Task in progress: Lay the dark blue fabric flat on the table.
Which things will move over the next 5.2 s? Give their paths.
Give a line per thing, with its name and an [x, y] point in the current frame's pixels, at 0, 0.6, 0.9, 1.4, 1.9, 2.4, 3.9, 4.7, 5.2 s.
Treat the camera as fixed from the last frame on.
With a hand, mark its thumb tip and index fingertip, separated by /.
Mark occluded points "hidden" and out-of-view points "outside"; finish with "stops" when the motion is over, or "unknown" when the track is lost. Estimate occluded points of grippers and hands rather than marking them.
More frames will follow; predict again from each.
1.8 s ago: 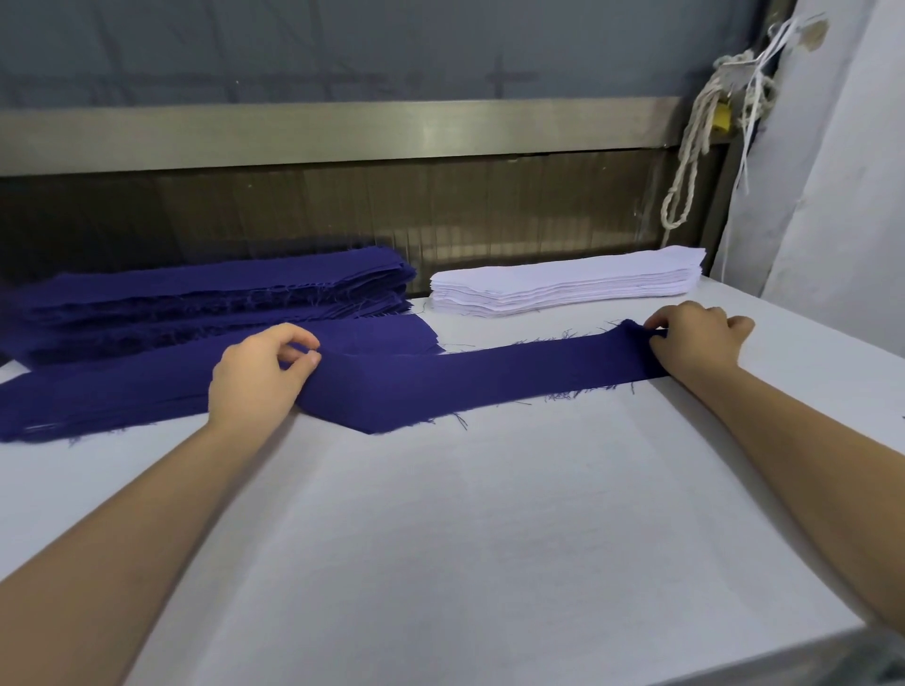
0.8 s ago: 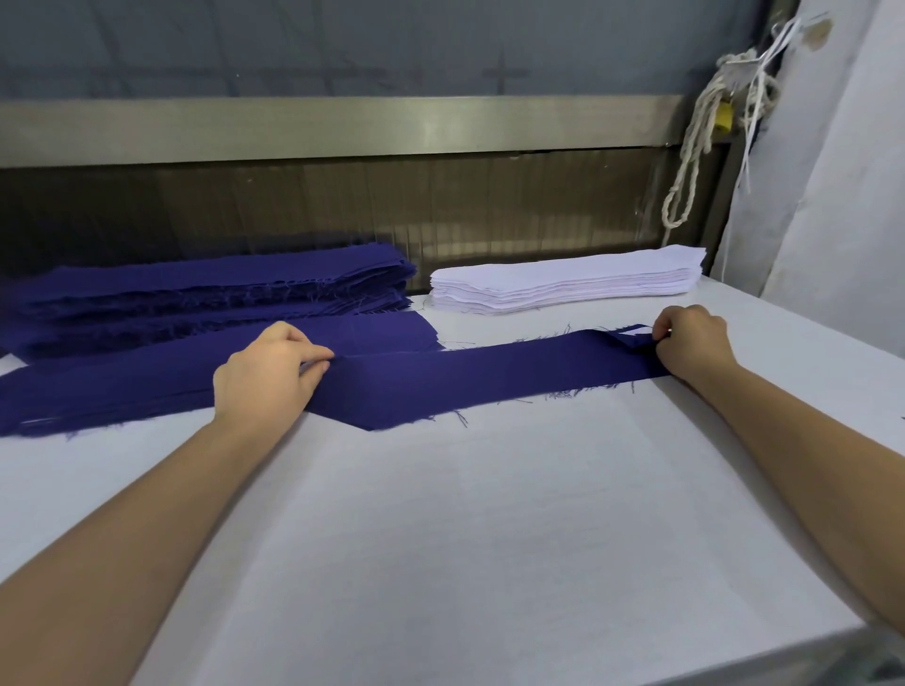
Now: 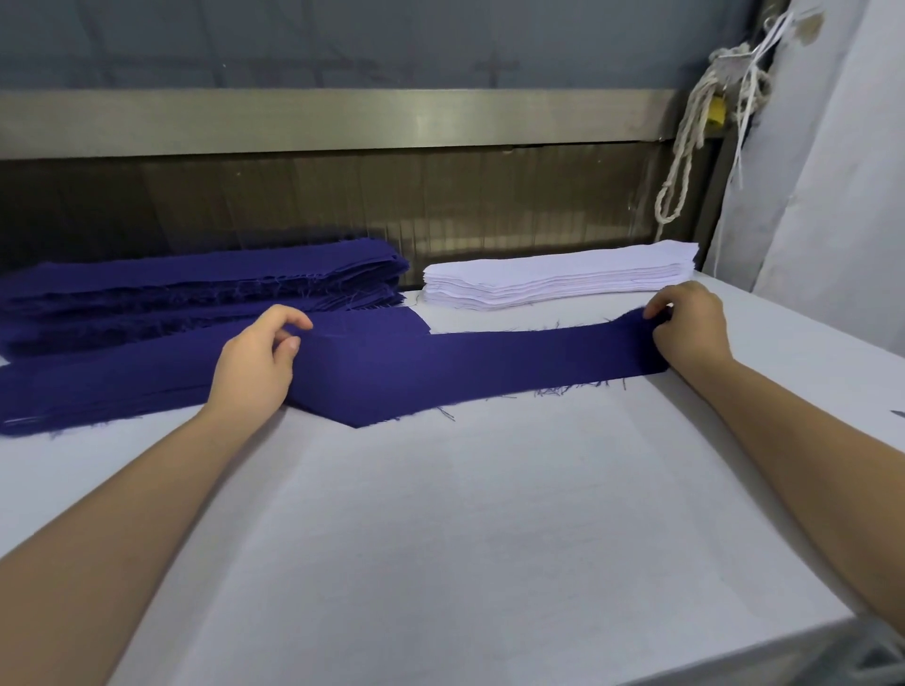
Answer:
layered dark blue fabric strip: [484, 364] [479, 371] [478, 369] [377, 349] [224, 356] [210, 362] [199, 365] stops
dark blue fabric piece: [219, 265] [219, 265] [219, 265] [219, 265] [219, 265] [219, 265] [231, 281] [457, 341] [474, 348]
left hand: [288, 338]/[306, 327] [320, 368]/[291, 333] [316, 367]/[304, 332] [184, 332]/[180, 312] [13, 349]/[24, 339] outside/[14, 336] [244, 301]/[241, 296] [307, 348]/[325, 342] [344, 366]/[353, 365]
right hand: [683, 328]/[649, 317] [647, 329]/[654, 323] [651, 330]/[641, 322] [565, 318]/[569, 299] [435, 318]/[438, 291] [403, 298]/[397, 279] [405, 288]/[405, 289] [614, 280]/[623, 324] [598, 316]/[599, 309]

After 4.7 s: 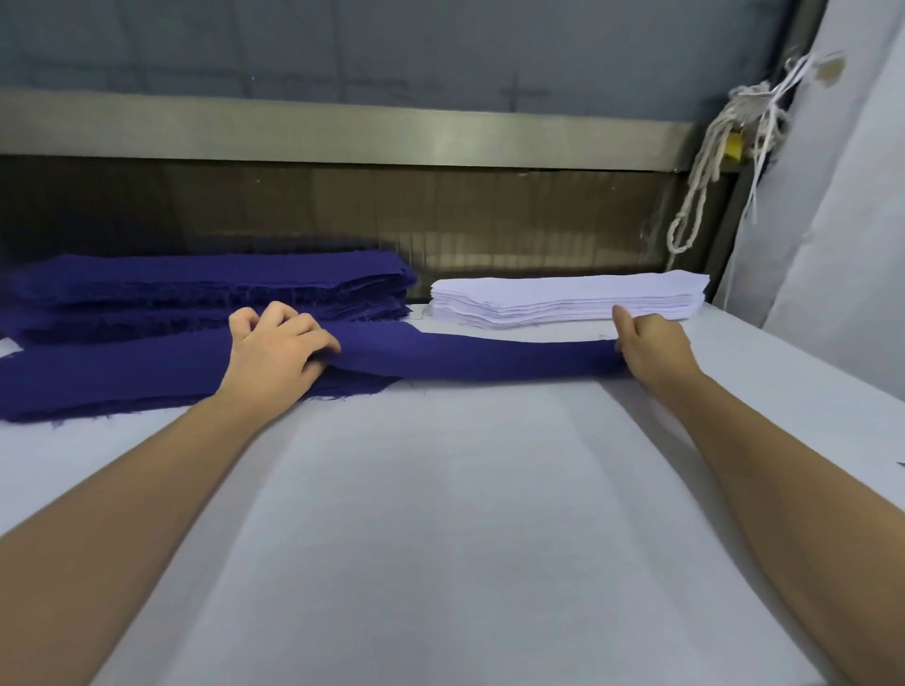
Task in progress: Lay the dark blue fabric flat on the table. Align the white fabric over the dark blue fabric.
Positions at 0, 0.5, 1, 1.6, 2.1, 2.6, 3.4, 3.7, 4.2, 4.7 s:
dark blue fabric piece: [460, 358] [476, 366] [506, 381] [523, 400] stops
white fabric piece: [568, 286] [568, 286] [568, 286] [568, 286] [568, 286] [571, 284] [513, 290] [490, 300] [501, 371] [504, 377]
left hand: [310, 356]/[328, 351] [344, 377]/[354, 376] [360, 383]/[369, 386] [391, 350]/[398, 354] [406, 313]/[417, 304] [448, 289]/[448, 267] [409, 283]/[410, 285] [367, 313]/[369, 296] [351, 335]/[368, 328] [350, 347]/[359, 334]
right hand: [621, 308]/[627, 353] [603, 343]/[605, 336] [615, 350]/[633, 353] [537, 321]/[525, 306] [507, 302]/[493, 295] [491, 276]/[491, 284] [536, 291]/[526, 279] [576, 301]/[572, 295] [668, 349]/[641, 339] [695, 366]/[650, 357]

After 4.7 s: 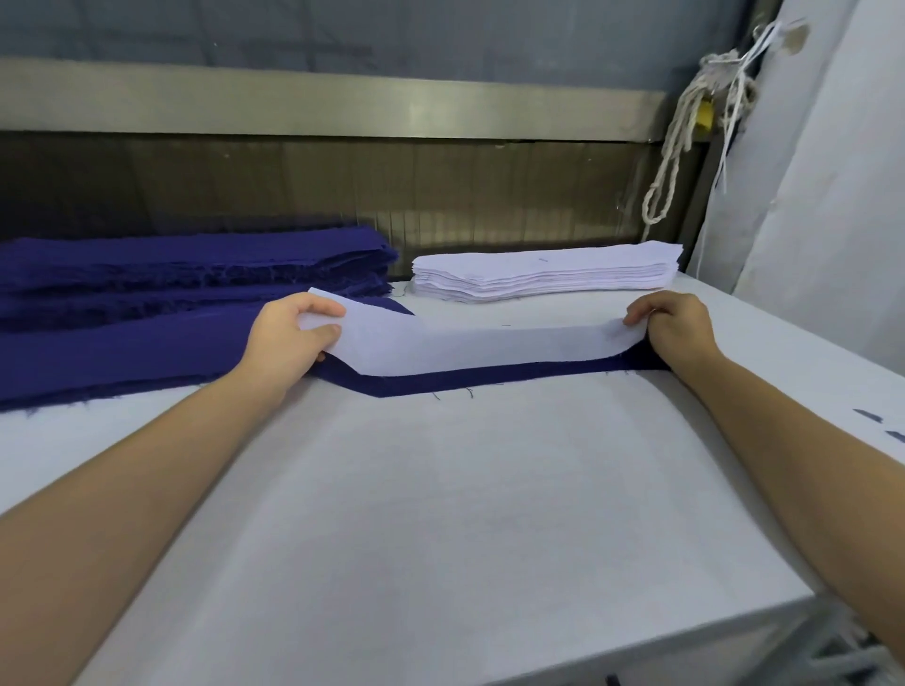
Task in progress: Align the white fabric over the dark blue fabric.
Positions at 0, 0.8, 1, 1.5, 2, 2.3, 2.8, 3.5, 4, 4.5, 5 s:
white fabric piece: [488, 348] [495, 350] [493, 342] [494, 331] [499, 358] [499, 356] [498, 357] [476, 353] stops
white fabric piece with small mark: [546, 260] [546, 260] [546, 260] [546, 260] [546, 260] [546, 260] [546, 260] [546, 260] [546, 260] [535, 254] [500, 261]
left hand: [333, 323]/[342, 310] [334, 333]/[348, 330] [335, 336]/[347, 331] [329, 322]/[338, 314] [342, 349]/[352, 344] [344, 345]/[355, 337] [331, 343]/[341, 337] [344, 299]/[357, 297] [356, 273]/[369, 266] [338, 283]/[353, 271] [385, 244]/[382, 239]
right hand: [670, 330]/[628, 323] [662, 325]/[630, 322] [673, 325]/[637, 317] [679, 314]/[649, 301] [669, 322]/[641, 320] [665, 329]/[641, 321] [664, 327]/[642, 325] [519, 285]/[508, 267] [498, 269]/[485, 270] [473, 251]/[477, 256] [416, 256]/[412, 266]

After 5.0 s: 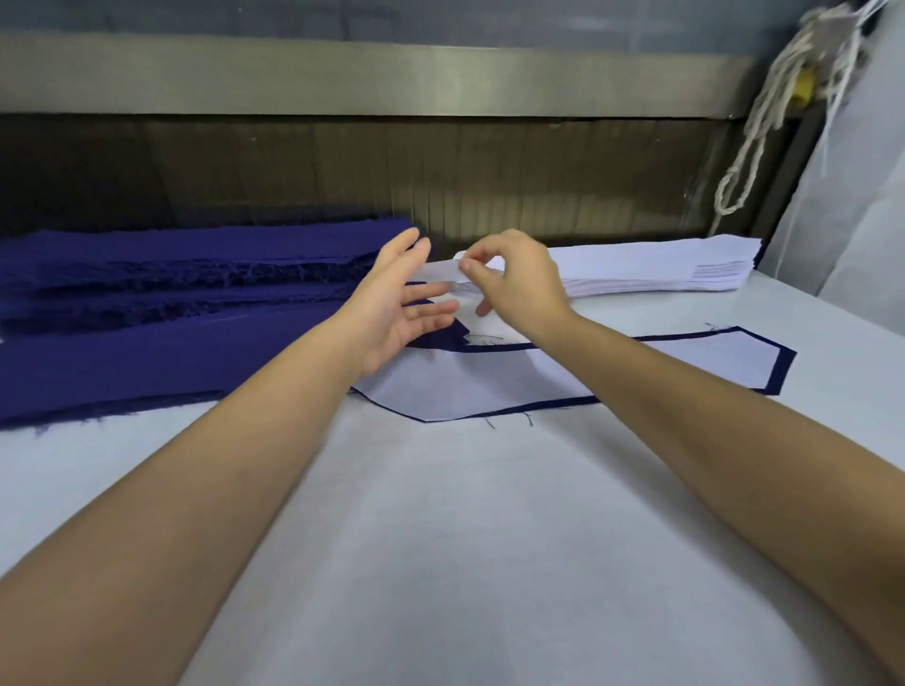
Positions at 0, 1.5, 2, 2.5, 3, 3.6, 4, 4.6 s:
white fabric piece with small mark: [577, 266] [550, 321] [570, 380] [578, 363] [569, 384] [585, 374] [581, 379] [584, 384]
left hand: [431, 242]/[425, 235] [384, 300]/[402, 288] [378, 353]/[389, 343] [388, 336]/[390, 315] [385, 368]/[394, 343] [385, 359]/[400, 339] [378, 360]/[393, 341] [364, 363]/[393, 351]
right hand: [463, 254]/[459, 266] [682, 307]/[681, 278] [737, 328]/[719, 318] [759, 347]/[712, 335] [735, 346]/[711, 346] [783, 339]/[736, 327] [759, 346]/[722, 340] [747, 348]/[718, 349]

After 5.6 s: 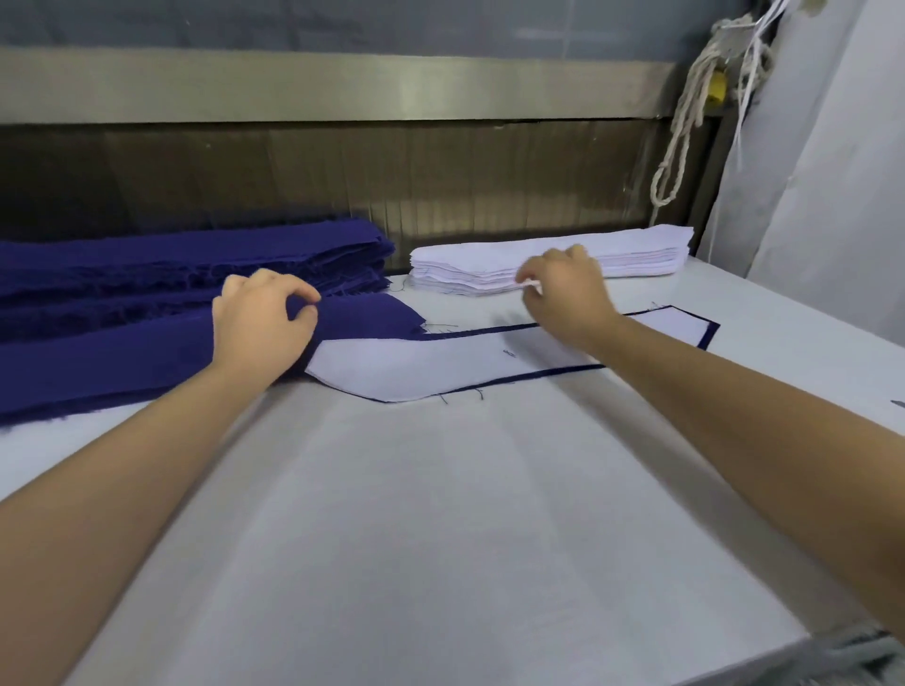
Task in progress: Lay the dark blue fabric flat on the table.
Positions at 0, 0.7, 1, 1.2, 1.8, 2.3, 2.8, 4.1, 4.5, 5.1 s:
dark blue fabric piece: [191, 248] [191, 248] [129, 242] [130, 242] [125, 238] [117, 227] [271, 260] [507, 326] [515, 350] [515, 350]
left hand: [306, 302]/[312, 293] [246, 261]/[258, 256] [223, 251]/[218, 245] [225, 253]/[216, 246] [224, 252]/[231, 258] [179, 223]/[205, 237] [227, 271]/[213, 288] [331, 308]/[345, 290] [352, 351]/[368, 333] [348, 356]/[362, 348]
right hand: [533, 280]/[518, 270] [341, 239]/[319, 226] [337, 228]/[333, 229] [327, 231]/[329, 233] [314, 222]/[315, 218] [321, 201]/[311, 202] [504, 261]/[498, 261] [703, 306]/[654, 297] [688, 319]/[652, 318] [700, 319]/[655, 316]

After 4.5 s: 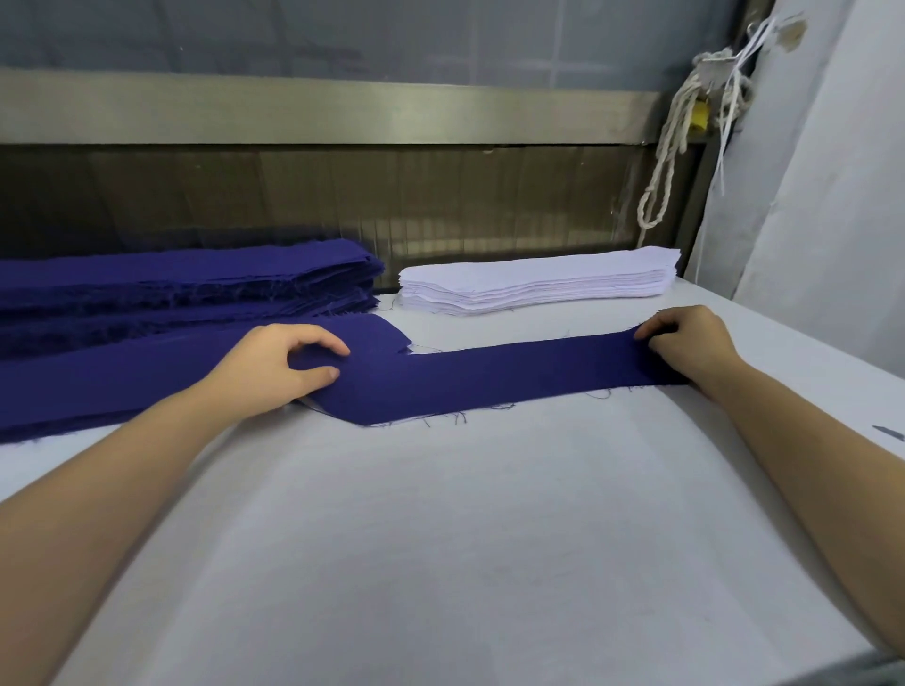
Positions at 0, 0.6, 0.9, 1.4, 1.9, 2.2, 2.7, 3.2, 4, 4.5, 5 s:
dark blue fabric piece: [495, 375] [495, 375] [495, 376] [491, 375] [489, 376] [488, 375] [489, 376] [489, 376] [493, 377] [448, 362] [249, 352]
left hand: [336, 371]/[352, 354] [332, 376]/[345, 369] [331, 386]/[348, 344] [336, 371]/[350, 340] [329, 352]/[301, 365] [329, 318]/[334, 331] [328, 334]/[340, 332] [344, 330]/[354, 327] [337, 381]/[351, 364] [273, 361]/[283, 334] [4, 343]/outside
right hand: [673, 341]/[638, 340] [685, 341]/[641, 337] [666, 341]/[642, 333] [662, 343]/[658, 334] [661, 337]/[654, 326] [666, 338]/[653, 324] [667, 339]/[652, 324] [668, 340]/[651, 328] [666, 341]/[650, 326] [618, 331]/[627, 291] [445, 314]/[445, 279]

